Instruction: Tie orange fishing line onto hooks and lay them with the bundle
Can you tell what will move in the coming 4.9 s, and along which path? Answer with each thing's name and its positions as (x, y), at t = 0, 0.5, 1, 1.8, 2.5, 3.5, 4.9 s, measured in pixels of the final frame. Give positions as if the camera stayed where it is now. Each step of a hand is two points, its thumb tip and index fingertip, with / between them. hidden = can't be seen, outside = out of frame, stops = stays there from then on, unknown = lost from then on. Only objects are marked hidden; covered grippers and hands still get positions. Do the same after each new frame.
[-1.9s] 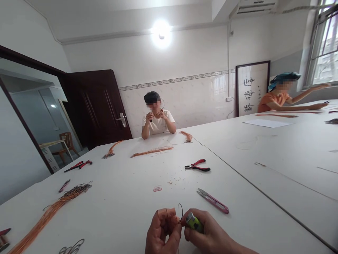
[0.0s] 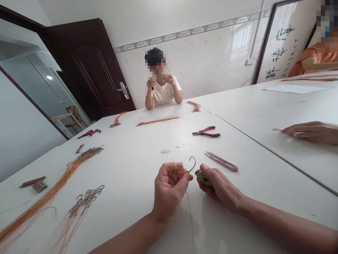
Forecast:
fishing hook with orange line: (193, 164) (194, 164) (194, 163) (194, 163) (193, 163) (195, 166) (195, 173)
left hand: (189, 175)/(182, 168) (190, 175)/(184, 170) (190, 174)/(184, 168) (189, 173)/(183, 168) (189, 172)/(183, 168) (190, 178)/(186, 174) (190, 183)/(186, 178)
right hand: (200, 164)/(208, 190) (199, 166)/(207, 190) (199, 166)/(207, 188) (199, 166)/(206, 187) (199, 164)/(203, 187) (195, 178)/(190, 176) (196, 181)/(194, 184)

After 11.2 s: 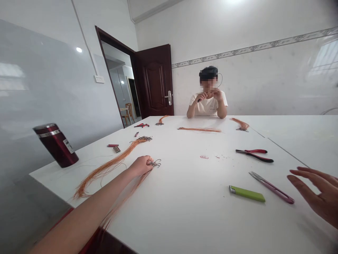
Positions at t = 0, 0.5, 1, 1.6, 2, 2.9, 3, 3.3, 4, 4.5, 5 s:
green lighter: (247, 193) (247, 193) (247, 193) (247, 193) (247, 193) (247, 193) (247, 193) (247, 193) (247, 193) (247, 193) (240, 178)
fishing hook with orange line: hidden hidden (167, 156) (222, 167) (236, 171) (241, 168) (243, 168) (245, 168) (244, 169) (237, 163) (234, 161)
left hand: (153, 167)/(153, 162) (160, 161)/(162, 158) (164, 162)/(167, 159) (225, 168)/(221, 163) (239, 175)/(235, 172) (239, 174)/(231, 168) (240, 174)/(231, 169) (240, 175)/(233, 168) (240, 176)/(234, 168) (232, 169)/(225, 162) (229, 167)/(223, 160)

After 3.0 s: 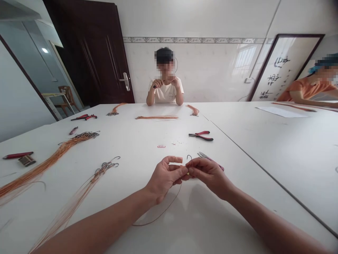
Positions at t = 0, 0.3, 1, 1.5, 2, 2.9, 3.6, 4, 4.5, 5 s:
green lighter: (192, 176) (192, 176) (192, 176) (192, 176) (189, 168) (195, 172) (196, 172) (195, 172) (196, 172) (196, 169)
fishing hook with orange line: (190, 159) (192, 159) (191, 159) (185, 155) (182, 154) (187, 159) (190, 161) stops
left hand: (187, 167)/(181, 161) (187, 168)/(182, 161) (187, 170)/(183, 161) (180, 163)/(175, 156) (178, 162)/(173, 154) (182, 165)/(177, 159) (184, 168)/(179, 162) (184, 168)/(179, 163) (183, 167)/(179, 163) (184, 169)/(179, 166)
right hand: (190, 169)/(187, 168) (190, 167)/(189, 170) (191, 168)/(188, 172) (193, 169)/(187, 166) (191, 172)/(188, 174) (194, 161)/(193, 179) (193, 162)/(196, 180) (193, 163)/(196, 180) (194, 161)/(195, 180) (184, 171)/(185, 174)

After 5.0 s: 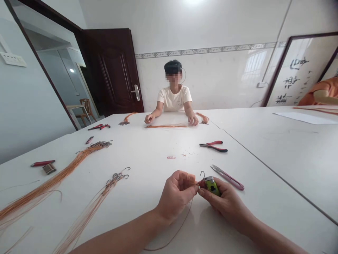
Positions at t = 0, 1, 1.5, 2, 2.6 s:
green lighter: (212, 186) hidden hidden hidden (201, 187)
fishing hook with orange line: (203, 177) (202, 178) (201, 178) (201, 184) (196, 189)
left hand: (198, 187)/(192, 182) (198, 186)/(194, 186) (196, 183)/(192, 177) (198, 191)/(196, 184) (197, 195)/(193, 187)
right hand: (198, 188)/(199, 190) (199, 186)/(194, 187) (207, 179)/(205, 186) (202, 182)/(202, 190) (204, 185)/(201, 188)

